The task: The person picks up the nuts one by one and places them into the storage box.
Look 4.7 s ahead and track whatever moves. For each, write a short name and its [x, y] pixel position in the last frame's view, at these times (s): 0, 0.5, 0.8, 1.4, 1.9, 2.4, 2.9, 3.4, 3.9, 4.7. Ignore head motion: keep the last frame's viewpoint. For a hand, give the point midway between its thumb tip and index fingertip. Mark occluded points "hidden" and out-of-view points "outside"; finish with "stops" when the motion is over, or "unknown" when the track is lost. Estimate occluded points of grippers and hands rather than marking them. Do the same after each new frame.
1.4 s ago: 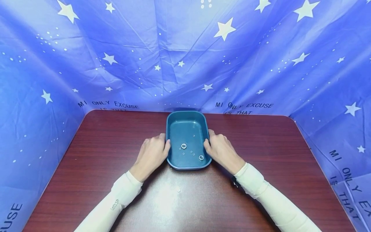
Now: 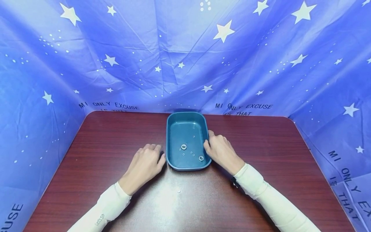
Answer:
left hand: [165, 155] [168, 159] [170, 162] [174, 168] [175, 171] [173, 173] [172, 174] [171, 175] [172, 176] [167, 169]

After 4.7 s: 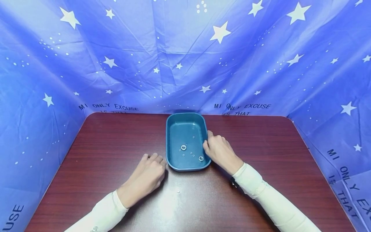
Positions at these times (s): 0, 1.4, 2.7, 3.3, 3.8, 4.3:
left hand: [167, 170] [166, 158] [176, 152] [179, 151] [182, 149] [185, 148]

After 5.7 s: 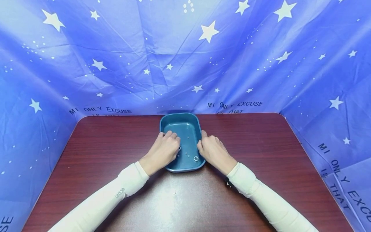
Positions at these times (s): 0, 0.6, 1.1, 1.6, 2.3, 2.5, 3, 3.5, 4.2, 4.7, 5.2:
left hand: [181, 146] [181, 145] [178, 143] [169, 133] [165, 138] stops
right hand: [206, 139] [206, 141] [206, 141] [206, 141] [206, 140] [206, 140] [206, 139] [206, 138] [203, 142] [199, 146] [195, 151]

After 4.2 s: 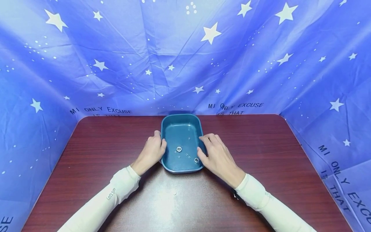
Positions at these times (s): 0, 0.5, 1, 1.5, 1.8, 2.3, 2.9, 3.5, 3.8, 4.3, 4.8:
right hand: [204, 143] [200, 147] [196, 152] [191, 158] [188, 162] [187, 165] [185, 170] [182, 174] [182, 175] [180, 178] [180, 182]

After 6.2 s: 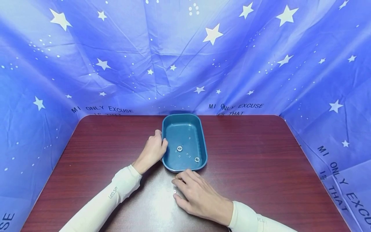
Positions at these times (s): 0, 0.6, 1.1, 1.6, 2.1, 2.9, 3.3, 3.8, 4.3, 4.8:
right hand: [178, 190] [178, 191] [179, 192] [181, 194] [182, 193] [184, 197] [185, 199] [185, 201] stops

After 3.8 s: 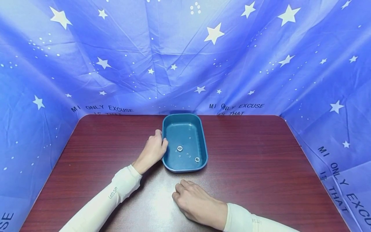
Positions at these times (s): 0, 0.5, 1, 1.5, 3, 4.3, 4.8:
right hand: [185, 201] [185, 203] [185, 202] [186, 201] [188, 185] [194, 166] [194, 165]

